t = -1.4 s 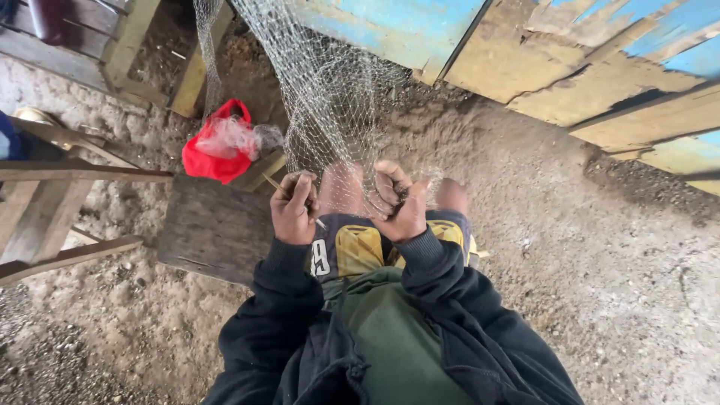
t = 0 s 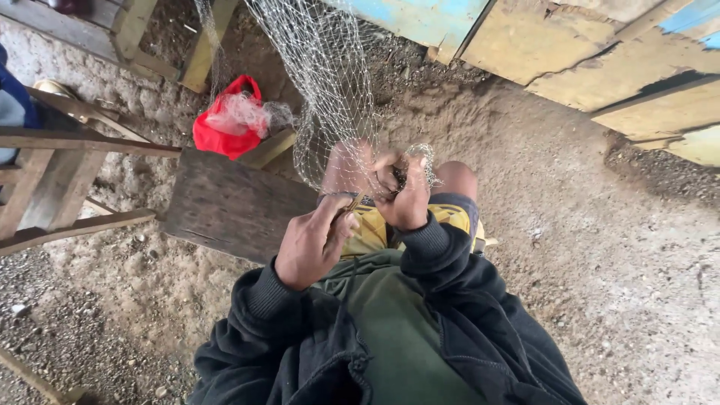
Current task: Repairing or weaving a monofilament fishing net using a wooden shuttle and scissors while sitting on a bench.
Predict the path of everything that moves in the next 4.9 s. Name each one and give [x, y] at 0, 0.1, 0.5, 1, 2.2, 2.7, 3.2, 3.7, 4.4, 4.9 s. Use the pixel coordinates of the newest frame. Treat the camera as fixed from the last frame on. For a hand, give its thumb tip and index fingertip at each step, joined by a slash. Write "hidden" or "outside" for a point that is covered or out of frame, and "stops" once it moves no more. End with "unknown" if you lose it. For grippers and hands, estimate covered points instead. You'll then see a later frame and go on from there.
monofilament fishing net: [328, 96] [329, 96] [335, 98] [332, 98] [331, 81] [331, 85] [327, 81] [282, 66] [276, 71] [341, 79]
wooden netting shuttle: [347, 207] [346, 205] [353, 198] [345, 197] hidden hidden [302, 201] [311, 200] [282, 192] [339, 205]
left hand: [351, 219]/[354, 206] [343, 213]/[349, 203] [346, 210]/[354, 196] [338, 207]/[349, 192] [367, 187]/[376, 180] [266, 172]/[287, 191] [310, 173]/[302, 161] [316, 171]/[324, 174] [291, 166]/[305, 167] [350, 205]/[357, 203]
right hand: [425, 155]/[377, 168] [425, 155]/[377, 172] [425, 161]/[393, 179] [425, 171]/[384, 182] [412, 145]/[390, 159] [429, 176]/[426, 154] [429, 139]/[419, 162] [383, 138]/[375, 142] [367, 127]/[355, 142] [426, 156]/[409, 171]

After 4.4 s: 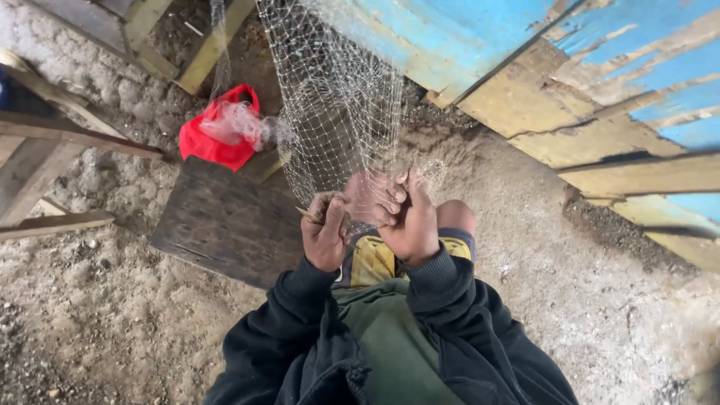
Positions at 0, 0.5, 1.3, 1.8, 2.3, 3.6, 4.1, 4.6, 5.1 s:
monofilament fishing net: [335, 107] [388, 121] [391, 145] [400, 148] [404, 132] [390, 137] [383, 142] [388, 145] [395, 148]
wooden netting shuttle: [322, 224] [388, 245] [481, 307] [459, 301] [438, 268] [438, 303] [466, 341] [502, 390] [396, 249]
left hand: [335, 199]/[346, 201] [401, 246]/[405, 244] [489, 283]/[509, 262] [465, 280]/[484, 268] [443, 238]/[469, 230] [459, 294]/[461, 272] [526, 390]/[525, 362] [486, 388]/[519, 378] [374, 241]/[390, 233]
right hand: [415, 171]/[403, 184] [458, 202]/[441, 214] [445, 252]/[447, 237] [447, 233]/[443, 237] [440, 239]/[442, 235] [460, 228]/[444, 224] [432, 236]/[444, 217] [455, 213]/[441, 222] [474, 221]/[450, 228]

